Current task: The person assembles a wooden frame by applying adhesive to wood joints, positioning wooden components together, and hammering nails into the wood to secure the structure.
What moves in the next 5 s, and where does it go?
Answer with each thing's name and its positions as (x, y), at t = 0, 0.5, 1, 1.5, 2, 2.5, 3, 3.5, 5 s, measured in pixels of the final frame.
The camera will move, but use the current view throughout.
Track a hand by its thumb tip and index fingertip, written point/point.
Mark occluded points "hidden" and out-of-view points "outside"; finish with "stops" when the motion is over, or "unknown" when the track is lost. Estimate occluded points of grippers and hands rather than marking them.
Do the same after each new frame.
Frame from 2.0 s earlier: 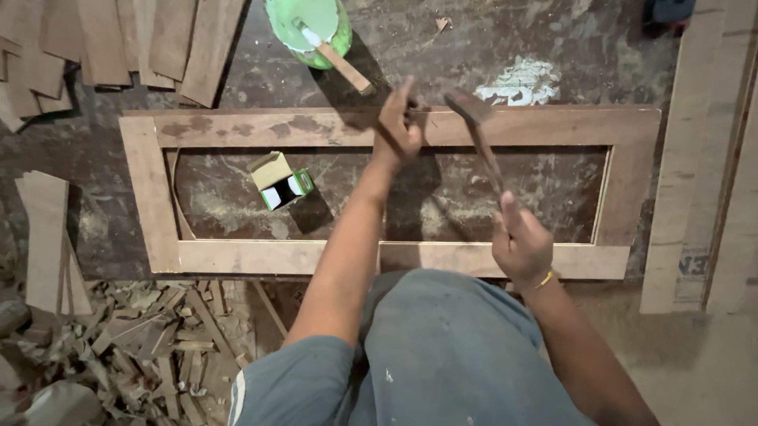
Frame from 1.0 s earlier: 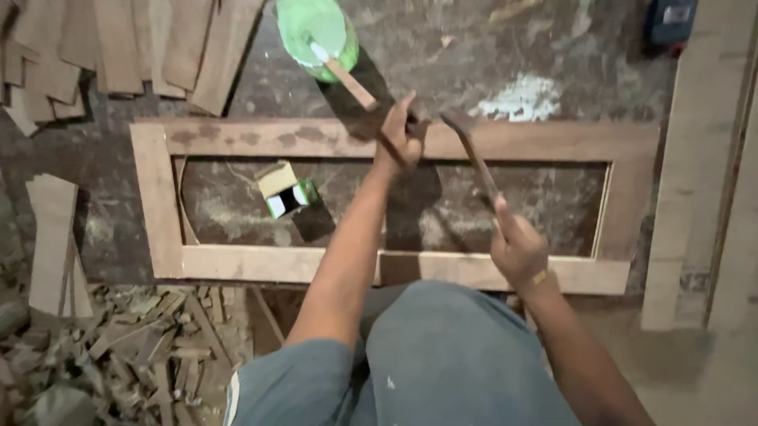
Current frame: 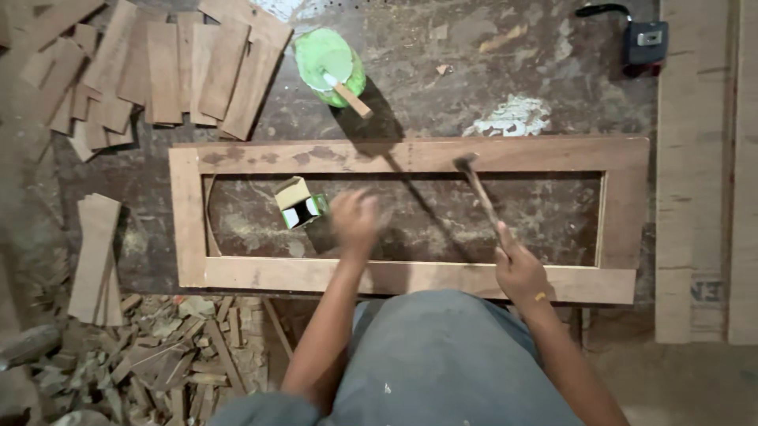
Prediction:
hammer with wooden handle: (482, 198) (492, 202) (495, 208) (414, 212) (386, 180) (398, 178) (393, 186) (444, 220) (415, 196)
small green cardboard nail box: (300, 206) (303, 191) (231, 213) (235, 202) (235, 202) (235, 202) (235, 202) (235, 202) (345, 212)
left hand: (371, 201)/(364, 190) (302, 201)/(299, 203) (214, 216)/(209, 215) (359, 152)/(358, 149) (373, 150)/(370, 145) (371, 153)/(369, 135) (368, 154)/(363, 119) (367, 152)/(364, 119) (338, 216)/(345, 208)
right hand: (498, 252)/(502, 221) (497, 256)/(508, 228) (495, 258)/(512, 231) (423, 262)/(434, 235) (399, 232)/(398, 203) (400, 233)/(400, 205) (406, 238)/(406, 209) (407, 237)/(401, 222) (428, 249)/(432, 221)

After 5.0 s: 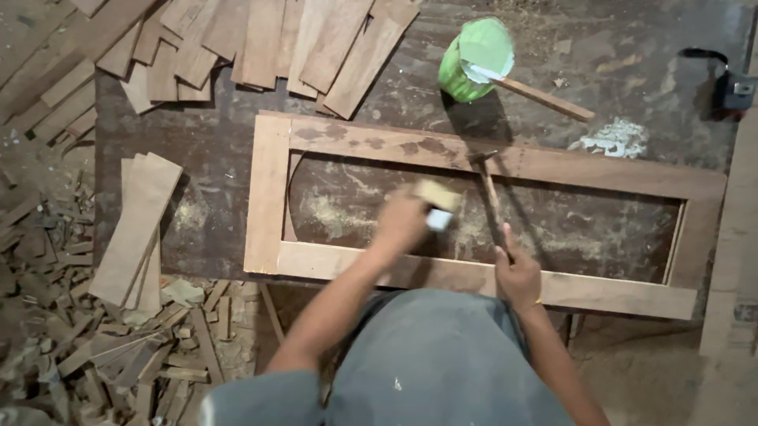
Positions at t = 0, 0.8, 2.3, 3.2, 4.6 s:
hammer with wooden handle: (491, 198) (454, 181) (443, 148) (429, 149) (377, 175)
small green cardboard nail box: (436, 207) (497, 204) stops
left hand: (421, 210)/(425, 202) (386, 120)/(388, 115) (376, 126)/(379, 93) (396, 137)/(387, 97) (332, 115)/(334, 90)
right hand: (500, 250)/(510, 222) (469, 233)/(478, 207) (452, 205)/(452, 174) (443, 201)/(446, 169) (398, 233)/(395, 204)

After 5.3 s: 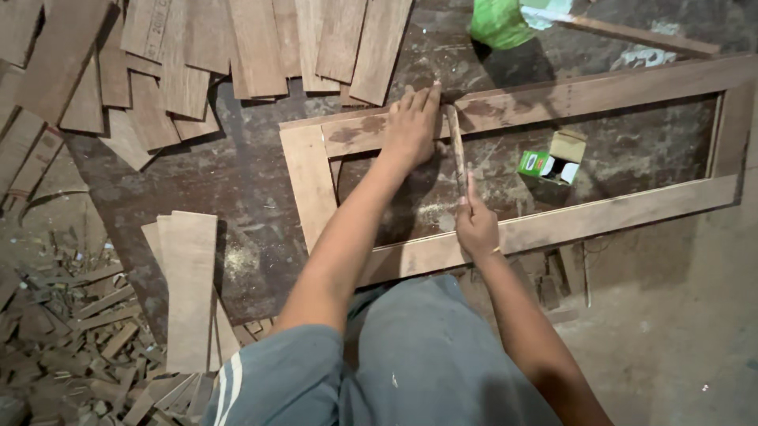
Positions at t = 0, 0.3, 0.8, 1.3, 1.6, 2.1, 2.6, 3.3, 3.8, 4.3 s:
hammer with wooden handle: (458, 154) (454, 148) (470, 166) (484, 132) (472, 135) (451, 146) (446, 137) (449, 138) (445, 148) (420, 163)
left hand: (432, 126)/(438, 79) (441, 136)/(433, 82) (430, 131)/(427, 74) (394, 89)/(370, 57) (396, 86)/(373, 54) (426, 130)/(428, 81) (435, 129)/(431, 77) (426, 105)/(435, 78) (387, 98)/(384, 67) (330, 91)/(333, 75)
right hand: (461, 200)/(470, 173) (455, 198)/(467, 170) (474, 219)/(485, 192) (497, 183)/(498, 159) (491, 184)/(491, 158) (455, 199)/(463, 170) (445, 196)/(457, 166) (444, 199)/(457, 167) (453, 209)/(459, 180) (440, 225)/(439, 197)

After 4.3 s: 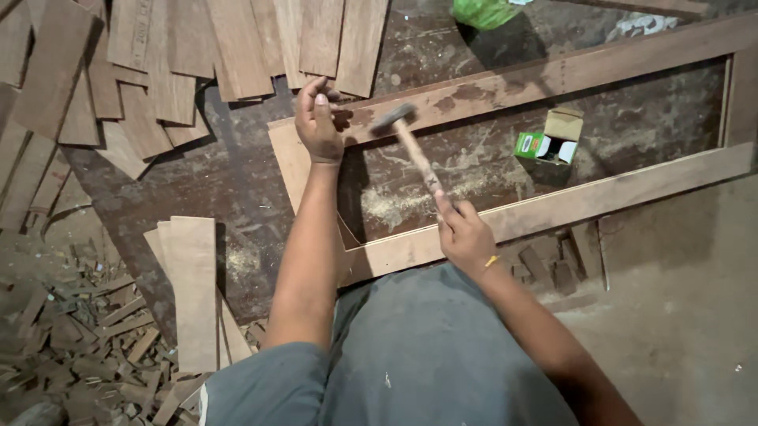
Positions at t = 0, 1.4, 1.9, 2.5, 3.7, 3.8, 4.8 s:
hammer with wooden handle: (417, 157) (466, 143) (456, 133) (474, 168) (473, 178) (475, 175) (502, 176)
left hand: (320, 95)/(322, 79) (408, 136)/(396, 118) (405, 135)/(395, 118) (401, 134)/(392, 117) (527, 135)/(519, 132) (523, 136)/(515, 134) (490, 144)/(483, 140)
right hand: (444, 218)/(439, 190) (471, 202)/(479, 168) (468, 201)/(474, 169) (467, 205)/(477, 180) (518, 215)/(506, 190) (518, 210)/(505, 184) (520, 212)/(514, 195)

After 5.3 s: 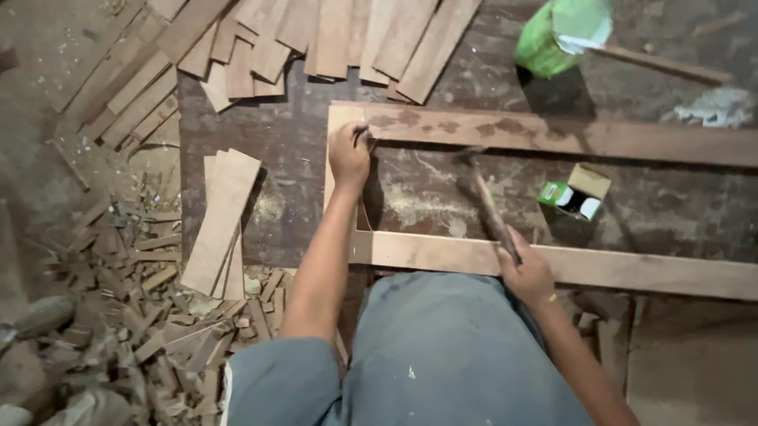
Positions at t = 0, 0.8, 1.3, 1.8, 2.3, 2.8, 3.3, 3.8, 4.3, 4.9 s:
hammer with wooden handle: (490, 201) (401, 144) (403, 140) (424, 147) (405, 132) (414, 163) (486, 214) (480, 205) (454, 176) (448, 166)
left hand: (365, 134)/(363, 127) (367, 127)/(364, 123) (351, 127)/(342, 117) (346, 132)/(339, 118) (346, 129)/(338, 119) (338, 137)/(332, 120) (302, 162)/(291, 157) (385, 138)/(389, 126) (419, 139)/(419, 133) (413, 135)/(418, 129)
right hand: (501, 250)/(510, 225) (438, 195)/(422, 162) (445, 197)/(430, 165) (440, 195)/(432, 165) (438, 193)/(431, 167) (450, 219)/(441, 191) (499, 262)/(508, 233) (490, 253)/(503, 227) (473, 230)/(475, 202) (472, 226)/(470, 196)

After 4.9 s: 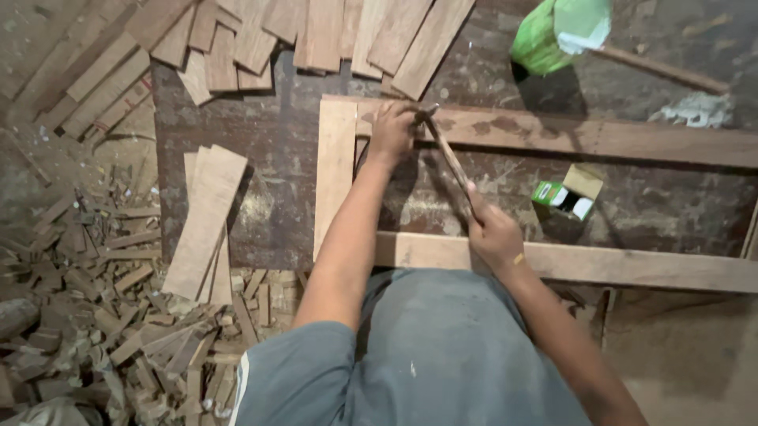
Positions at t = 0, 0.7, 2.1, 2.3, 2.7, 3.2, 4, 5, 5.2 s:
hammer with wooden handle: (450, 156) (457, 180) (473, 249) (474, 244) (470, 245) (532, 232) (495, 179) (487, 175) (506, 173)
left hand: (413, 124)/(418, 118) (396, 127)/(402, 92) (534, 213)/(530, 205) (533, 214)/(530, 207) (518, 223)/(517, 214) (476, 169)/(473, 165) (456, 141)/(455, 136) (426, 146)/(431, 125) (428, 154)/(429, 127)
right hand: (473, 217)/(473, 186) (477, 215)/(485, 204) (513, 283)/(515, 276) (518, 281)/(513, 257) (514, 280)/(510, 257) (550, 281)/(562, 258) (517, 235)/(519, 207) (523, 233)/(514, 205) (526, 232)/(527, 206)

